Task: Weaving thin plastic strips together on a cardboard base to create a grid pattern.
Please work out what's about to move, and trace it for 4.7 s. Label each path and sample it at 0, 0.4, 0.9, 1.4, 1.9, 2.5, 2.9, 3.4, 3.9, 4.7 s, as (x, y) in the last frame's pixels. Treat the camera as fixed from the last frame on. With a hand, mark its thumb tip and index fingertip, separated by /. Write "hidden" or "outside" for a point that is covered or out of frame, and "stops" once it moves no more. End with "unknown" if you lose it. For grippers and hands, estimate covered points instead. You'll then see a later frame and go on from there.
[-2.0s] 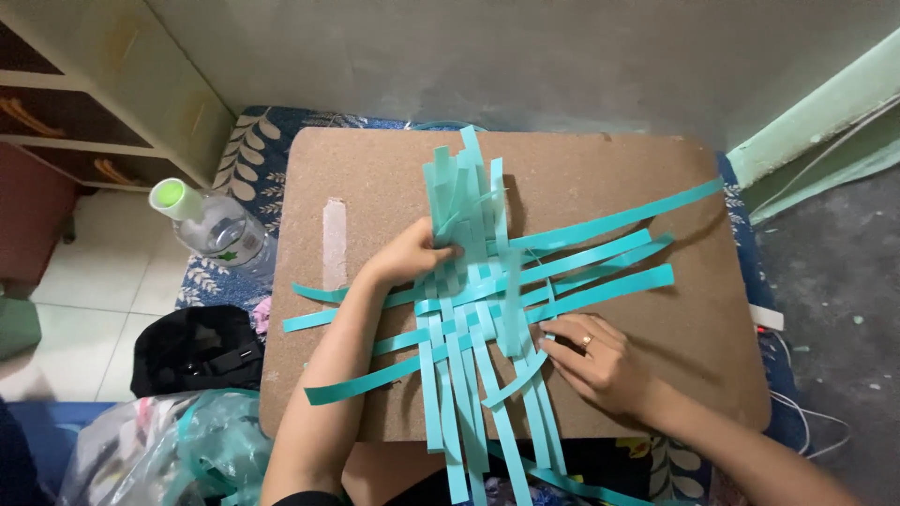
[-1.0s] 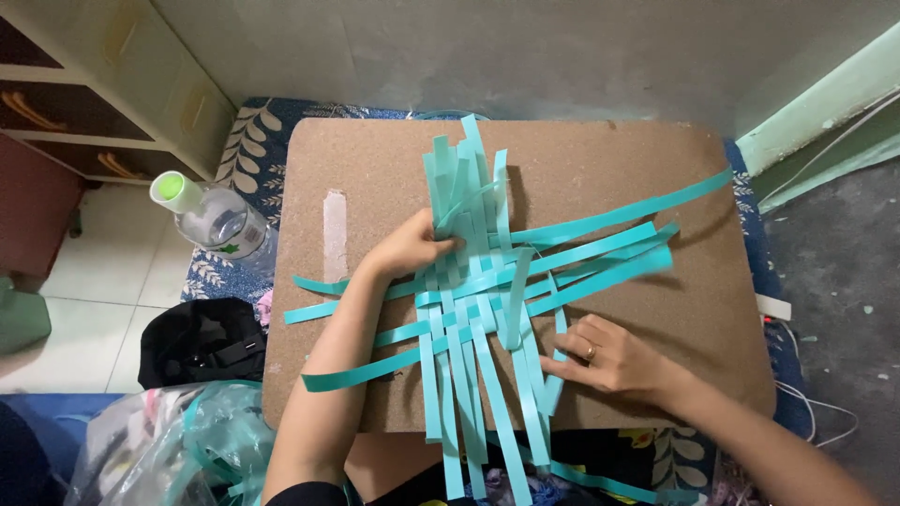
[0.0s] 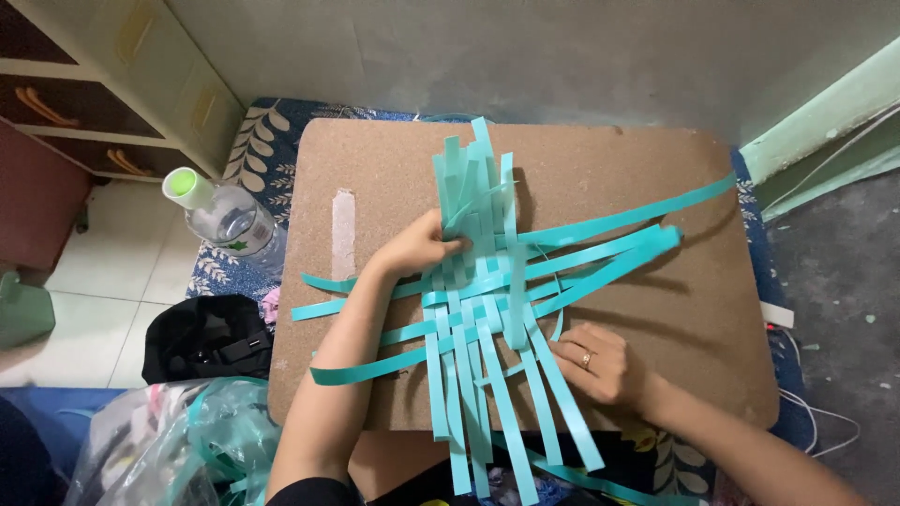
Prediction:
left hand: (464, 248)/(479, 221) (466, 246)/(481, 218) (467, 247)/(480, 221) (467, 248)/(480, 221) (467, 248)/(482, 223) (468, 247)/(479, 224) (468, 248)/(481, 223) (466, 247)/(483, 221) (463, 247)/(480, 224) (468, 240)/(474, 238)
right hand: (547, 363)/(549, 361) (544, 356)/(540, 354) (575, 347)/(558, 335) (562, 351)/(529, 352) (572, 338)/(554, 331) (576, 329)/(566, 325) (587, 330)/(573, 327) (599, 316)/(586, 315) (562, 354)/(552, 353) (547, 364)/(513, 351)

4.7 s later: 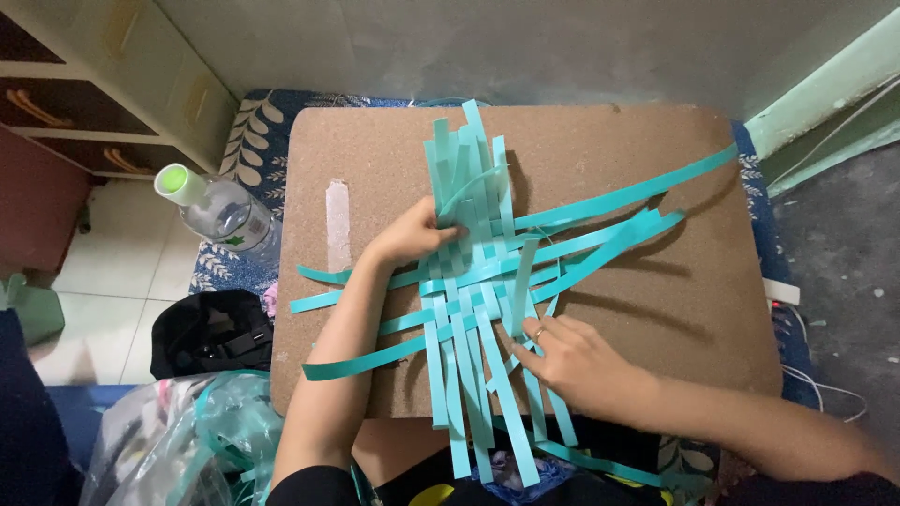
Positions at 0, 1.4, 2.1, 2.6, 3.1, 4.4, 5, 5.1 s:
left hand: (463, 228)/(469, 226) (461, 238)/(475, 206) (463, 242)/(480, 211) (466, 239)/(474, 220) (467, 235)/(478, 215) (461, 240)/(477, 208) (465, 234)/(477, 217) (462, 236)/(474, 221)
right hand: (545, 349)/(511, 338) (488, 290)/(486, 282) (489, 316)/(480, 309) (599, 338)/(597, 316) (599, 323)/(612, 296) (538, 274)/(518, 250) (538, 296)/(507, 265) (533, 291)/(503, 265)

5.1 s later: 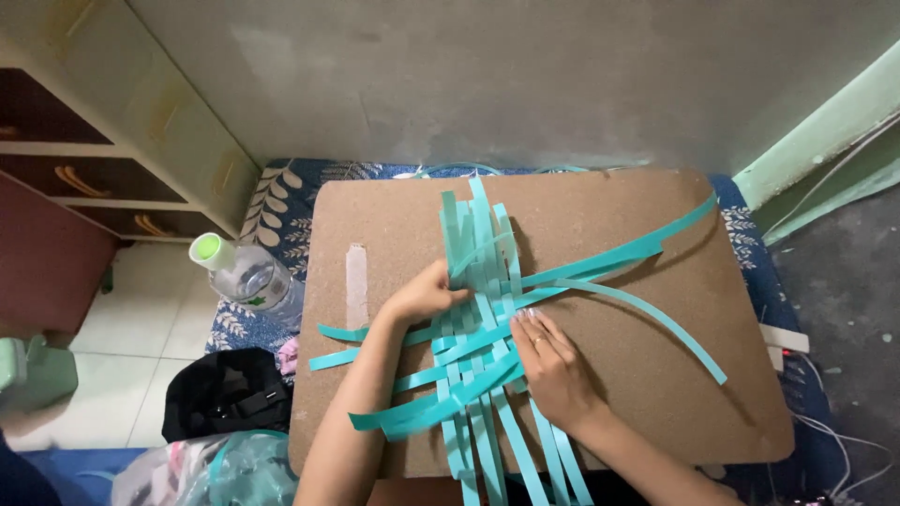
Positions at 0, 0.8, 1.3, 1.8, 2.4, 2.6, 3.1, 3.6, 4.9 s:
right hand: (540, 345)/(511, 320) (550, 365)/(551, 338) (550, 365)/(521, 342) (555, 377)/(552, 357) (554, 373)/(533, 353) (579, 330)/(583, 310) (556, 296)/(562, 277) (491, 329)/(489, 311) (697, 396)/(688, 358)

